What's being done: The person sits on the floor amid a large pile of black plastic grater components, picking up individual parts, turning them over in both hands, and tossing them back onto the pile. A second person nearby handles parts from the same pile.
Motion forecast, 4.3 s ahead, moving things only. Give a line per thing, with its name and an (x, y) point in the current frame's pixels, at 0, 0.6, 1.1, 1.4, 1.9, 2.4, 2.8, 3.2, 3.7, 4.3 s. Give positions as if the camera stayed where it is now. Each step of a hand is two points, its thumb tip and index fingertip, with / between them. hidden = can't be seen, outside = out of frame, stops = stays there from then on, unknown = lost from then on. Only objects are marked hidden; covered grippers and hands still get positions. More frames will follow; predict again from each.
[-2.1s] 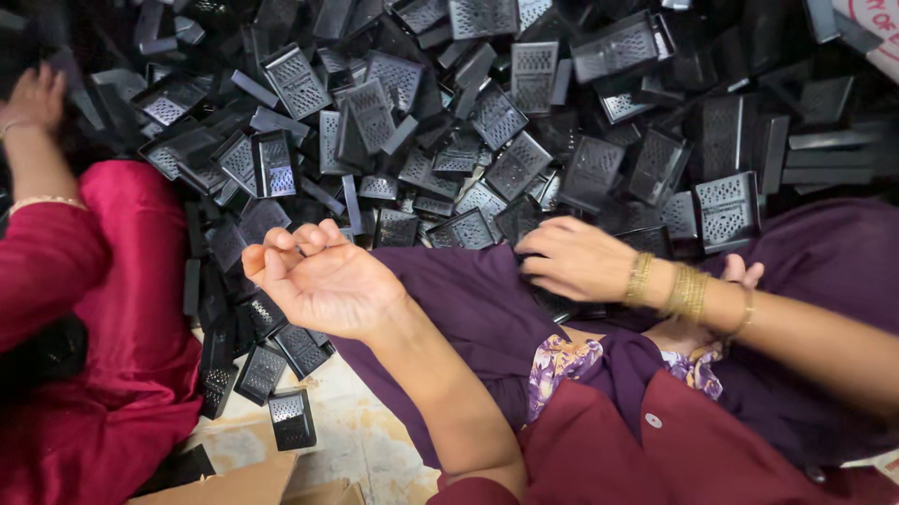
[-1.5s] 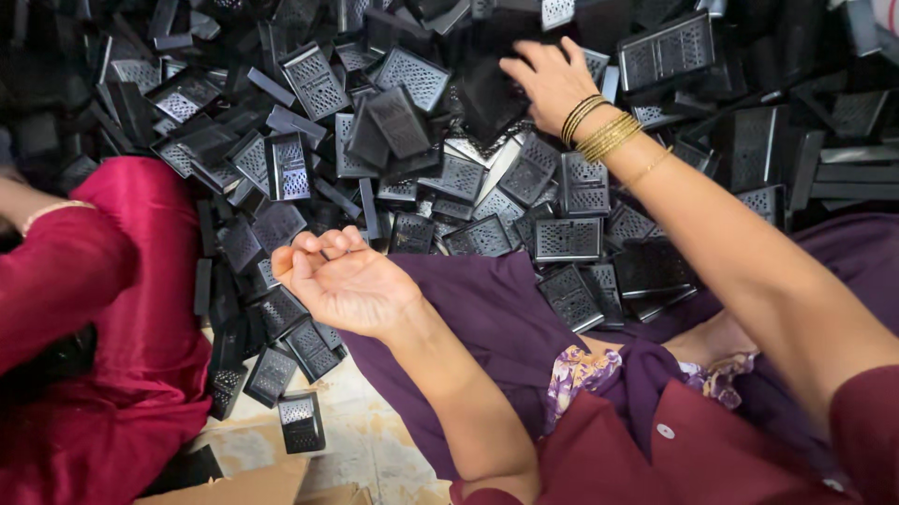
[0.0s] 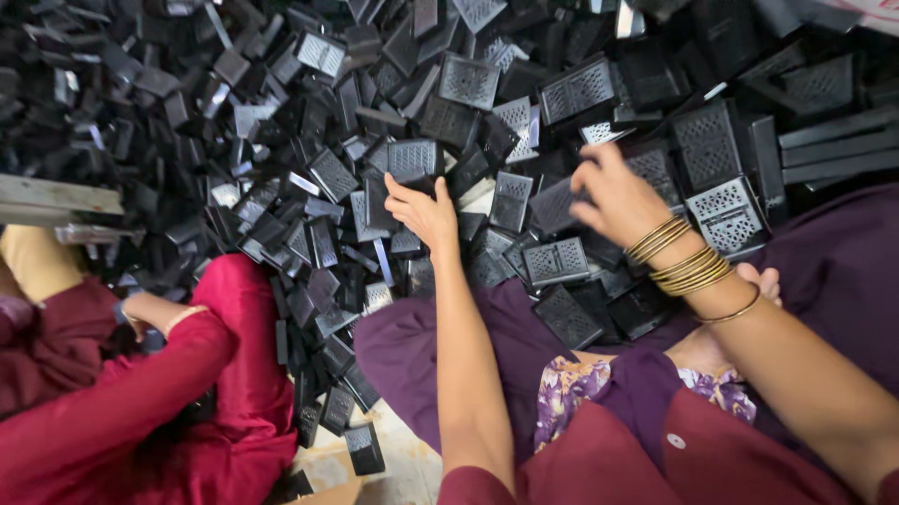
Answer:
black plastic grater tray: (416, 191) (455, 238) (502, 209) (507, 209) (508, 210) (506, 212) (508, 214) (513, 222) (489, 256) (506, 230)
black grater plate: (558, 205) (531, 205) hidden hidden hidden hidden hidden hidden hidden hidden
left hand: (443, 185)/(385, 179) (414, 240)/(428, 207) (468, 215)/(478, 181) (468, 215)/(476, 181) (471, 213)/(482, 179) (471, 213)/(481, 181) (472, 215)/(483, 184) (494, 207)/(484, 189) (425, 243)/(462, 255) (438, 239)/(476, 189)
right hand: (580, 212)/(581, 186) (558, 225)/(548, 190) (511, 249)/(513, 184) (517, 252)/(516, 189) (516, 248)/(516, 184) (517, 250)/(516, 190) (519, 251)/(516, 192) (526, 260)/(520, 202) (518, 274)/(512, 244) (528, 239)/(522, 207)

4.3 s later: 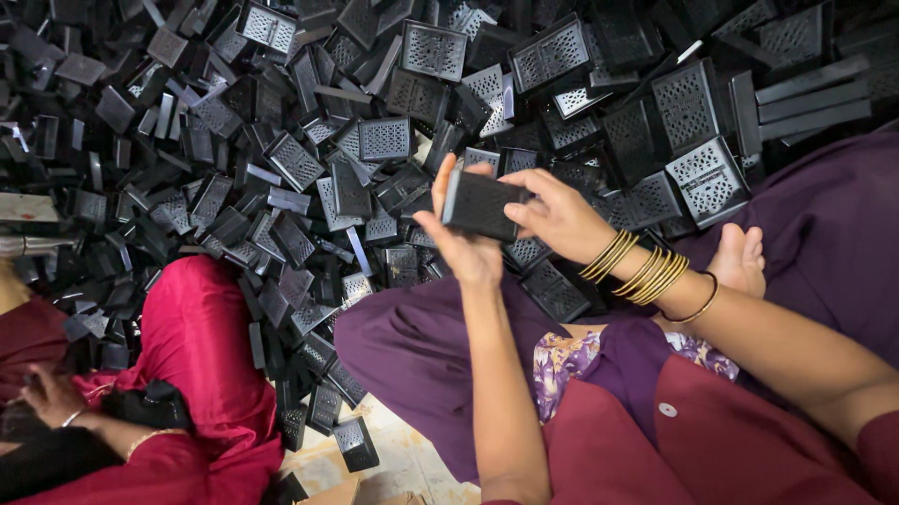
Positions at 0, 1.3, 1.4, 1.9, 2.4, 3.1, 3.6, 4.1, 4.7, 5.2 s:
black plastic grater tray: (483, 205) (485, 215) (491, 210) (494, 210) (502, 216) (473, 244) hidden hidden hidden hidden
black grater housing: hidden hidden hidden hidden hidden hidden hidden hidden (696, 98) (703, 129)
left hand: (414, 219)/(449, 164) (429, 206)/(452, 169) (433, 205)/(453, 169) (438, 203)/(449, 170) (440, 199)/(458, 173) (386, 245)/(440, 251) (446, 225)/(441, 229) (571, 321)/(555, 290) (561, 325)/(555, 322) (511, 275)/(474, 233)
right hand: (507, 213)/(499, 181) (512, 231)/(508, 165) (508, 238)/(496, 166) (504, 246)/(485, 177) (509, 250)/(489, 185) (501, 260)/(495, 238) outside/(836, 150) (716, 215)/(725, 200) (719, 116)/(734, 87) (584, 313)/(567, 305)

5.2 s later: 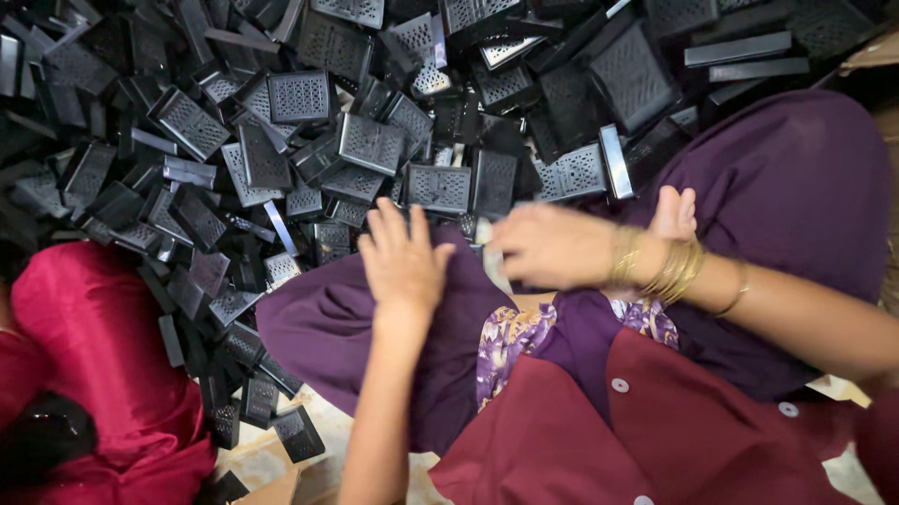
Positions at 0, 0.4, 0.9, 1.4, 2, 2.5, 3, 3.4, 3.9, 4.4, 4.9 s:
black plastic grater tray: hidden hidden hidden hidden hidden hidden (261, 17) (293, 92) (337, 197) (418, 165) (419, 146)
left hand: (451, 243)/(409, 200) (447, 260)/(422, 259) (399, 230)/(386, 237) (423, 209)/(405, 201) (369, 98)/(349, 89) (279, 60)/(257, 41) (269, 23)/outside (474, 133)/(401, 77) (291, 209)/(301, 161) (378, 142)/(391, 123) (420, 141)/(395, 106)
right hand: (525, 278)/(508, 271) (480, 270)/(471, 264) (448, 195)/(441, 177) (523, 39)/(532, 31) (521, 49)/(530, 29) (531, 44)/(539, 33) (514, 45)/(524, 31) outside (468, 171)/(458, 158) (519, 92)/(523, 81) (453, 175)/(457, 146)

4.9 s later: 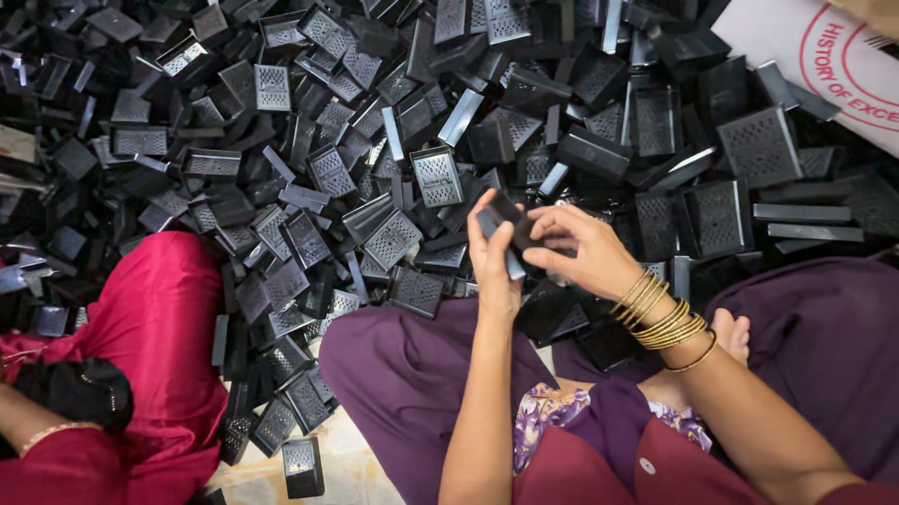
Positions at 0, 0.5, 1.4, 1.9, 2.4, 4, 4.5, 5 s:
black plastic grater tray: (504, 229) (518, 230) (530, 225) (522, 232) (519, 239) (671, 252) hidden hidden
left hand: (507, 225)/(489, 192) (493, 223)/(494, 186) (514, 222)/(519, 188) (490, 223)/(495, 188) (491, 227)/(498, 194) (548, 342)/(603, 340) outside outside
right hand: (529, 260)/(537, 237) (526, 265)/(527, 203) (534, 259)/(536, 196) (528, 260)/(536, 193) (517, 271)/(518, 206) (676, 283)/(673, 245) (883, 360)/(834, 313) (864, 377)/(789, 297)

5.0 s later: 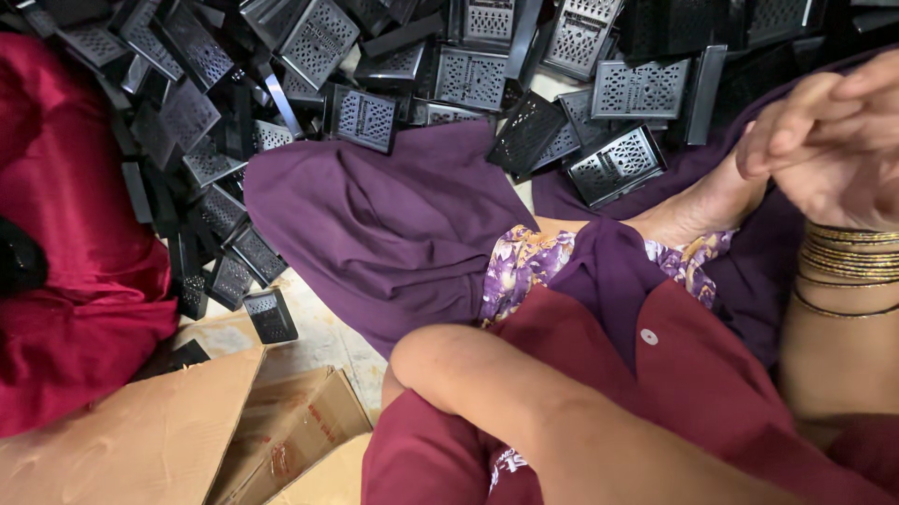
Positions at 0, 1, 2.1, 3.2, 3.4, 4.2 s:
black plastic grater tray: hidden hidden hidden outside (545, 14) (544, 11)
left hand: outside (756, 439)/(786, 464) outside outside outside outside
right hand: outside/(846, 87) (789, 139)/(631, 126) (540, 157)/(507, 120) (554, 52)/(586, 14) (563, 49)/outside (548, 49)/outside

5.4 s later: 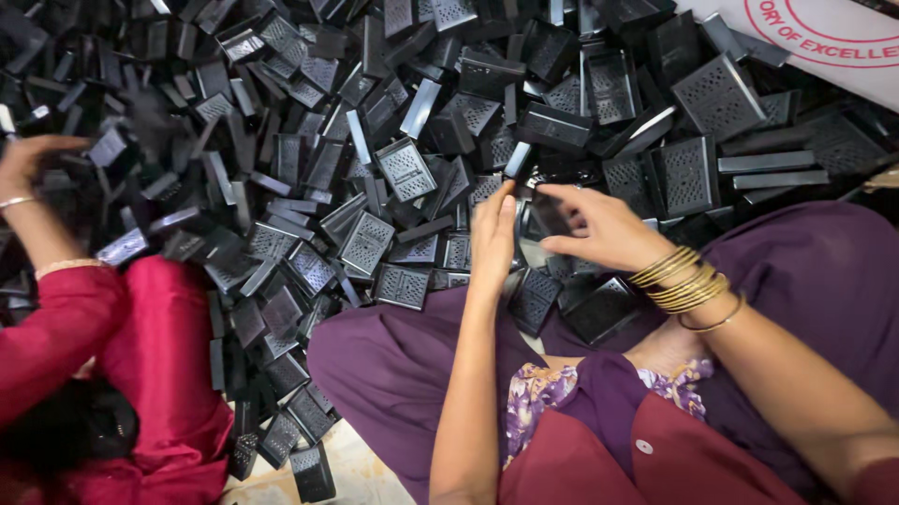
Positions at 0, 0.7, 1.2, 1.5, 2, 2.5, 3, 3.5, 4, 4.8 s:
black plastic grater tray: (517, 213) (444, 182) (513, 200) (508, 206) (512, 206) (507, 202) (518, 209) hidden hidden hidden
small black grater insert: (551, 215) (560, 172) hidden hidden hidden hidden hidden hidden hidden hidden
black plastic grater part: hidden hidden hidden hidden hidden hidden hidden (571, 138) (509, 214) (532, 209)
left hand: (507, 195)/(500, 172) (392, 170)/(428, 134) (472, 190)/(489, 156) (472, 190)/(488, 159) (477, 188)/(497, 161) (469, 189)/(486, 158) (490, 187)/(502, 167) (553, 158)/(568, 131) (482, 193)/(502, 171) (506, 194)/(519, 162)
right hand: (547, 250)/(544, 189) (556, 203)/(567, 156) (514, 222)/(518, 152) (514, 229)/(510, 163) (516, 229)/(513, 167) (516, 228)/(519, 164) (520, 236)/(517, 177) (523, 269)/(529, 238) (532, 228)/(529, 184) (532, 232)/(535, 165)

